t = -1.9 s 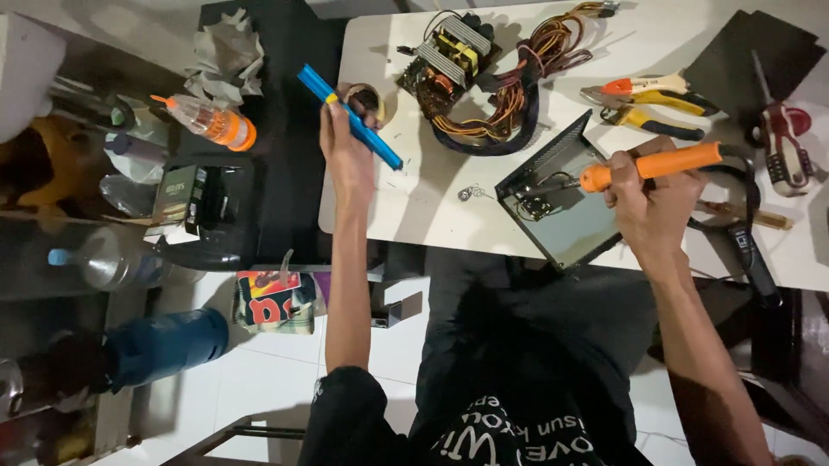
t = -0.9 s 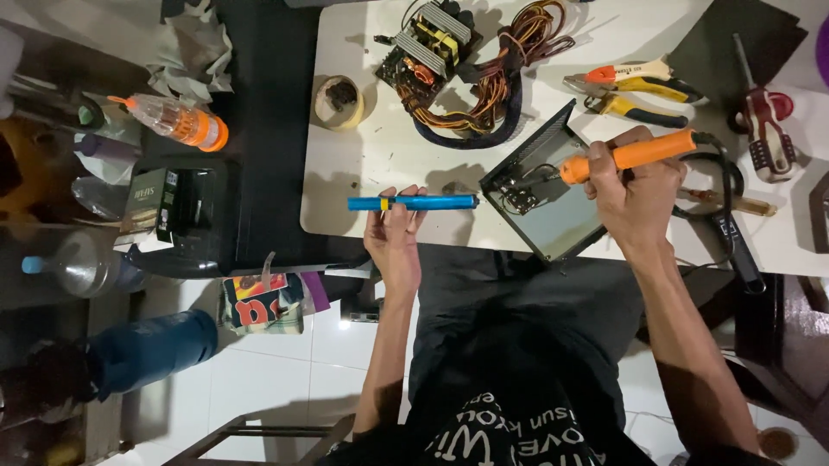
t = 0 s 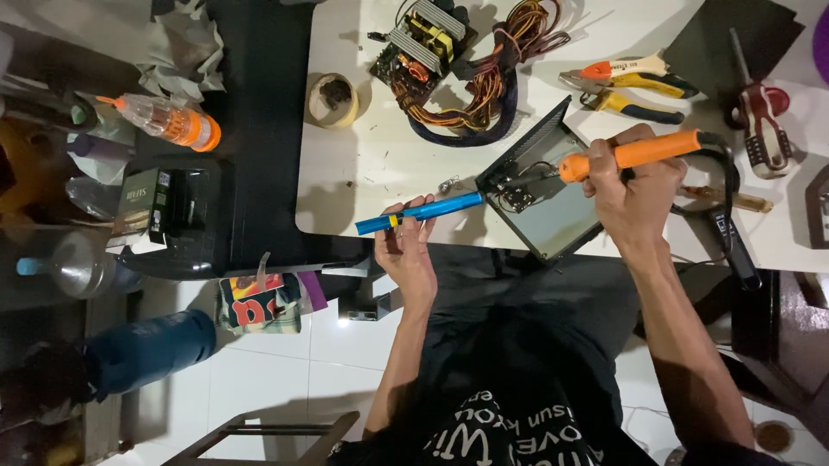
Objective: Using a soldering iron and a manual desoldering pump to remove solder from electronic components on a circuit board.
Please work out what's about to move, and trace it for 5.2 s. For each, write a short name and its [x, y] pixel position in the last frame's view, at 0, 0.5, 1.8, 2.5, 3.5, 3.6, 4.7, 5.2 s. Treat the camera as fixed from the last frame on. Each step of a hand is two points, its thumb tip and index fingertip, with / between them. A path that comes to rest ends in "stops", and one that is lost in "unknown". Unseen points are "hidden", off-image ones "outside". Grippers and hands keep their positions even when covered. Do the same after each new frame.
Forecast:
blue desoldering pump: [420, 212] [404, 209] [302, 211] [307, 208] [401, 209] [405, 211] [415, 212] [418, 211]
orange soldering iron: [607, 159] [600, 182] [401, 158] [403, 147] [615, 183] [613, 186] [600, 194] [594, 198]
left hand: [408, 220]/[403, 205] [380, 219]/[379, 201] [281, 222]/[274, 209] [288, 218]/[281, 206] [387, 216]/[380, 199] [391, 219]/[385, 202] [405, 218]/[395, 205] [409, 216]/[398, 200]
right hand: [597, 141]/[594, 172] [591, 182]/[594, 150] [382, 168]/[378, 156] [378, 163]/[378, 144] [612, 169]/[620, 172] [610, 172]/[619, 169] [592, 185]/[605, 183] [585, 182]/[596, 190]

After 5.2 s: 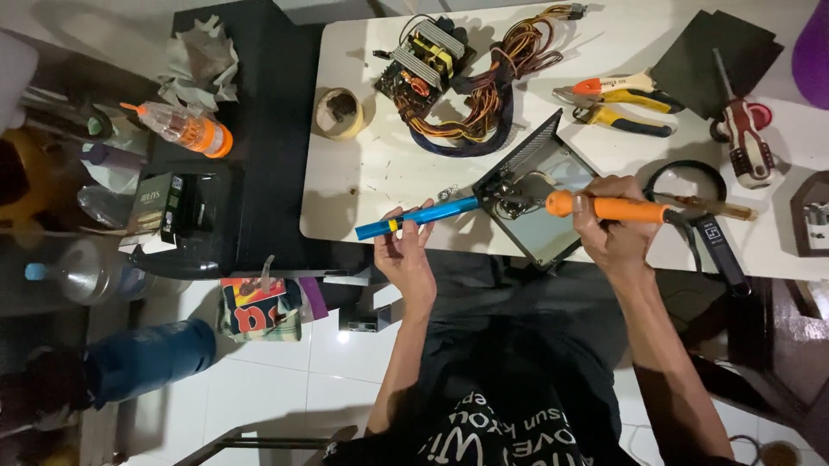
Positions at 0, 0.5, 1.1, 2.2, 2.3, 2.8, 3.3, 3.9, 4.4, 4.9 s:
blue desoldering pump: [418, 217] [419, 218] [420, 218] [425, 216] [425, 216] [431, 216] [435, 221] [445, 230] [350, 194] [313, 153]
orange soldering iron: [587, 206] [586, 203] [590, 202] [593, 197] [593, 198] [595, 198] [596, 197] [591, 198] [612, 193] [616, 192]
left hand: [410, 222]/[399, 207] [408, 222]/[397, 207] [413, 224]/[401, 208] [423, 219]/[410, 205] [423, 218]/[409, 205] [430, 218]/[417, 205] [438, 228]/[420, 220] [449, 237]/[434, 233] [328, 201]/[322, 173] [256, 138]/[314, 166]
right hand: [579, 191]/[589, 198] [579, 191]/[588, 193] [583, 187]/[593, 189] [585, 181]/[599, 188] [588, 180]/[602, 187] [586, 183]/[603, 191] [587, 181]/[600, 193] [586, 184]/[599, 194] [607, 177]/[614, 182] [613, 179]/[616, 184]

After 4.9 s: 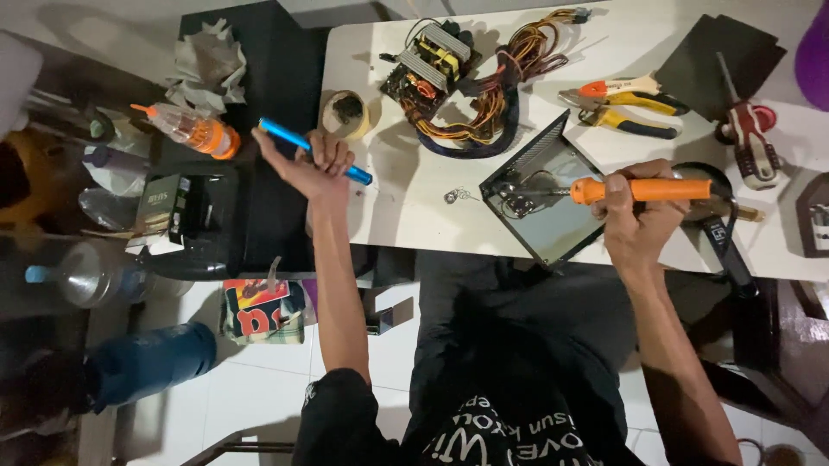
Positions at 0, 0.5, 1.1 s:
blue desoldering pump: [316, 151] [314, 136] [312, 128]
left hand: [260, 136]/[318, 165] [264, 116]/[316, 140] [275, 115]/[302, 102]

